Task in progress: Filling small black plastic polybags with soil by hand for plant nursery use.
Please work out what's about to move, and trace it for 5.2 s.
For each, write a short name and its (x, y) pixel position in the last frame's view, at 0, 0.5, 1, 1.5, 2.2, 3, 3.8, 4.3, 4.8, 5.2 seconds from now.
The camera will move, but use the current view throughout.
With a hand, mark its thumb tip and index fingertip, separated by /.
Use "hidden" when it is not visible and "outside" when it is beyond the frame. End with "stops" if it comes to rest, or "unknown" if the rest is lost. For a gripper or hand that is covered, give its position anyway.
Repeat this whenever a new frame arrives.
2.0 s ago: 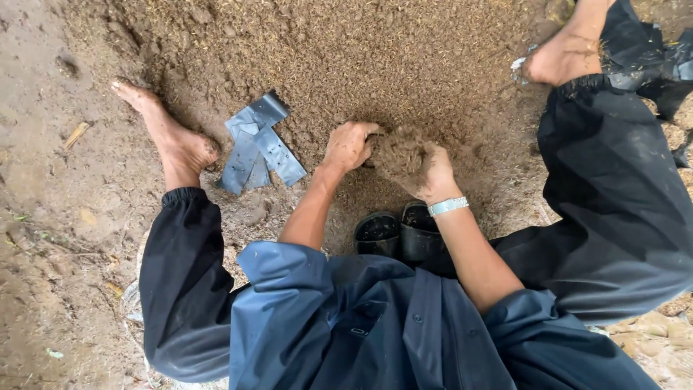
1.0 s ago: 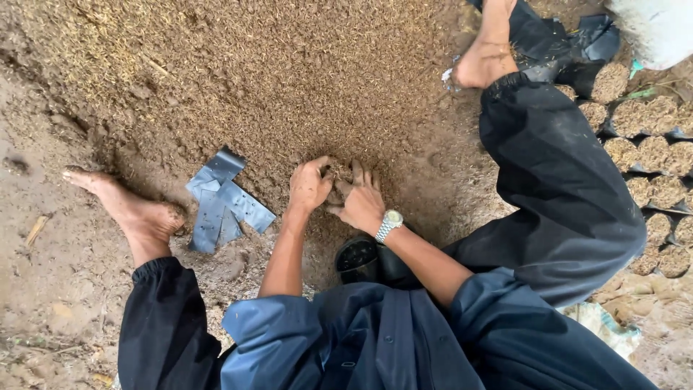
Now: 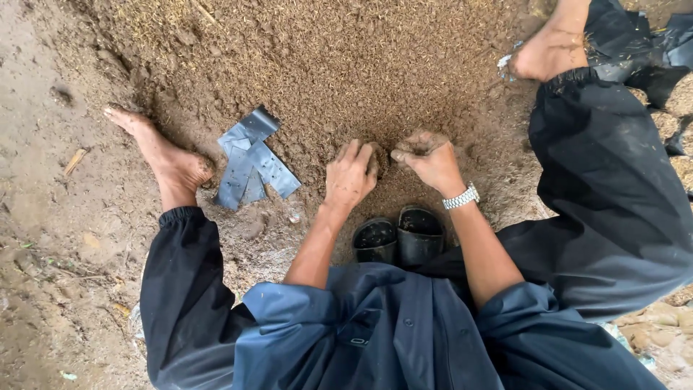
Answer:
soil-filled black polybag: (378, 161) (379, 164) (363, 159) (371, 176) (368, 161) (364, 165) (365, 172) (365, 169) (363, 167) (371, 165)
left hand: (371, 158)/(373, 151) (376, 192)/(374, 164) (359, 158)/(357, 146) (323, 83)/(311, 72) (360, 169)/(351, 156) (351, 172)/(348, 155) (354, 172)/(353, 169) (355, 176)/(346, 158) (341, 179)/(328, 154) (389, 181)/(356, 153)
right hand: (399, 157)/(404, 145) (397, 157)/(398, 150) (465, 77)/(436, 84) (420, 79)/(399, 85) (439, 114)/(412, 107) (380, 166)/(380, 154) (372, 162)/(379, 157) (376, 166)/(385, 150) (386, 155)/(388, 150) (430, 163)/(385, 193)

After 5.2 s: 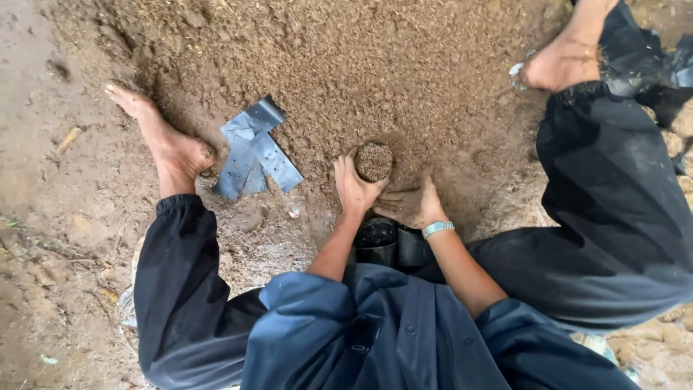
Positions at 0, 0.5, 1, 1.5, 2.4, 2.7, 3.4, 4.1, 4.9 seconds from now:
soil-filled black polybag: (374, 163) (358, 176) (363, 165) (365, 166) (368, 168) (370, 172) (371, 166) (370, 164) (363, 168)
left hand: (391, 180)/(358, 150) (382, 185)/(346, 157) (388, 179)/(352, 144) (384, 180)/(353, 149) (387, 192)/(349, 151) (379, 201)/(347, 153) (383, 182)/(361, 147) (393, 171)/(384, 135) (386, 181)/(359, 147)
right hand: (433, 163)/(386, 192) (415, 69)/(387, 72) (418, 87)/(403, 86) (365, 147)/(384, 158) (404, 136)/(380, 133) (400, 150)/(378, 131) (401, 144)/(373, 134) (409, 119)/(412, 118) (394, 111)/(397, 109)

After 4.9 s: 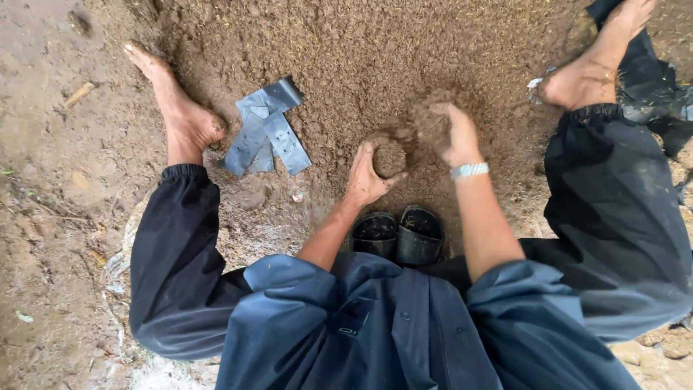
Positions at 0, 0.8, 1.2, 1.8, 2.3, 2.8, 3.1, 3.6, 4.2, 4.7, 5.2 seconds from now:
left hand: (410, 175)/(389, 136) (414, 161)/(366, 133) (411, 180)/(373, 130) (402, 171)/(375, 129) (412, 160)/(398, 152) (410, 186)/(370, 135) (407, 181)/(369, 135) (406, 146)/(407, 131) (431, 122)/(415, 81) (389, 164)/(368, 174) (385, 157)/(375, 175)
right hand: (432, 105)/(434, 104) (390, 159)/(414, 166) (408, 152)/(421, 156) (395, 147)/(400, 156) (422, 150)/(432, 118) (398, 149)/(415, 139) (390, 163)/(401, 156) (444, 136)/(447, 128) (438, 143)/(438, 132) (401, 157)/(419, 157) (408, 158)/(413, 157)

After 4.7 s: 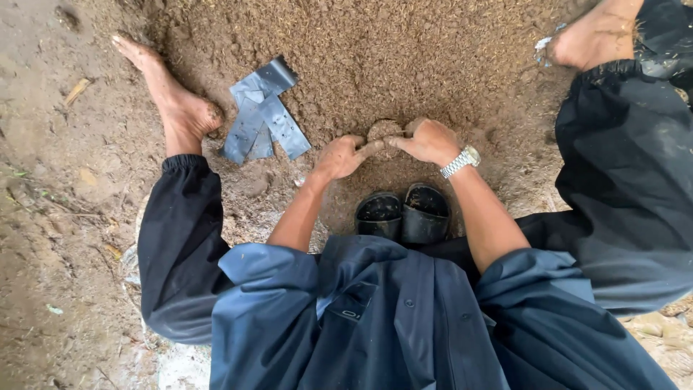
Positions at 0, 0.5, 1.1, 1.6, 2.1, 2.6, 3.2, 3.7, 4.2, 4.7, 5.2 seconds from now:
soil-filled black polybag: (384, 140) (386, 140) (385, 143) (385, 143) (376, 146) (392, 141) (392, 143) (392, 143) (392, 143) (392, 143) (407, 126)
left hand: (380, 148)/(361, 159) (376, 141)/(367, 160) (362, 119)/(356, 111) (388, 160)/(355, 103) (400, 171)/(360, 118) (398, 129)/(393, 122) (379, 139)/(368, 104) (400, 141)/(393, 105) (438, 127)/(427, 85) (404, 96)/(385, 63) (372, 96)/(378, 100)
right hand: (392, 140)/(411, 139) (399, 140)/(405, 139) (430, 100)/(425, 121) (413, 85)/(400, 93) (381, 139)/(381, 130) (447, 100)/(446, 101) (441, 104)/(440, 100) (441, 105)/(440, 101) (443, 107)/(443, 102) (431, 122)/(427, 113) (396, 144)/(398, 110)

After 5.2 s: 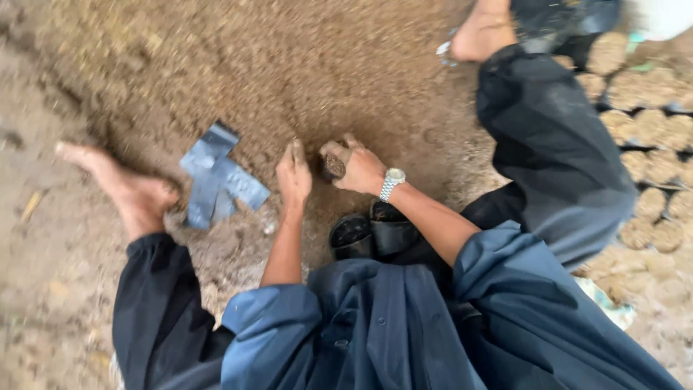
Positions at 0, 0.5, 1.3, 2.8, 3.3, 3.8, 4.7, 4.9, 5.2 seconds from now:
soil-filled black polybag: (332, 164) outside outside hidden hidden hidden hidden hidden hidden
black plastic polybag: (212, 147) (212, 147) (212, 147) (212, 147) (212, 147) (196, 157) (270, 150) (299, 150) (310, 127)
flat black plastic polybag: hidden hidden hidden hidden hidden hidden (281, 173) (286, 174) (244, 149)
left hand: (296, 147)/(305, 147) (373, 125)/(369, 100) (383, 125)/(374, 98) (334, 133)/(344, 122) (227, 136)/(229, 143) (205, 170)/(204, 170) (260, 150)/(260, 153) (283, 154)/(281, 162) (245, 154)/(231, 163)
right hand: (335, 180)/(325, 150) (579, 11)/(620, 6) (652, 45)/outside (559, 20)/outside (326, 182)/(311, 213) (344, 99)/(326, 113) (293, 117)/(290, 112) (291, 124)/(295, 131) (309, 121)/(314, 121)

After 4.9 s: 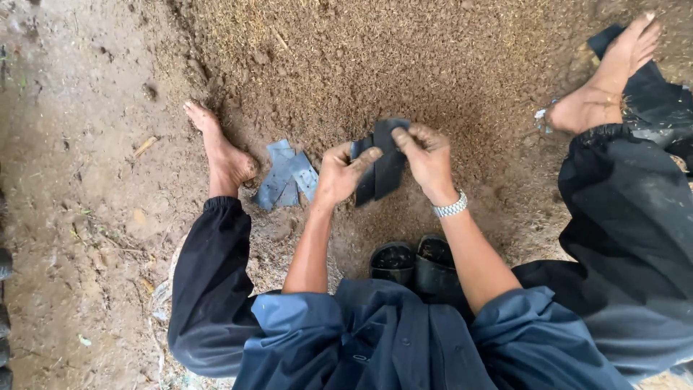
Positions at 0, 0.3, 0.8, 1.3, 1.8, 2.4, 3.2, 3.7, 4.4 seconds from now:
black plastic polybag: (390, 155) (406, 139) (394, 157) (409, 146) (411, 150) (406, 162) (405, 168) (380, 163) (394, 167)
flat black plastic polybag: (363, 173) (336, 139) (329, 150) stops
left hand: (377, 153)/(372, 159) (346, 142)/(330, 146) (381, 132)/(392, 150) (401, 132)/(409, 149) (408, 162)/(396, 164) (414, 167)/(387, 175) (387, 175)/(394, 150) (368, 163)/(376, 143) (386, 155)/(386, 148)
right hand: (396, 131)/(396, 137) (409, 134)/(413, 135) (399, 142)/(396, 149) (414, 126)/(406, 133) (418, 137)/(432, 130) (426, 145)/(427, 159) (414, 159)/(420, 155) (497, 138)/(440, 155) (475, 75)/(461, 94)

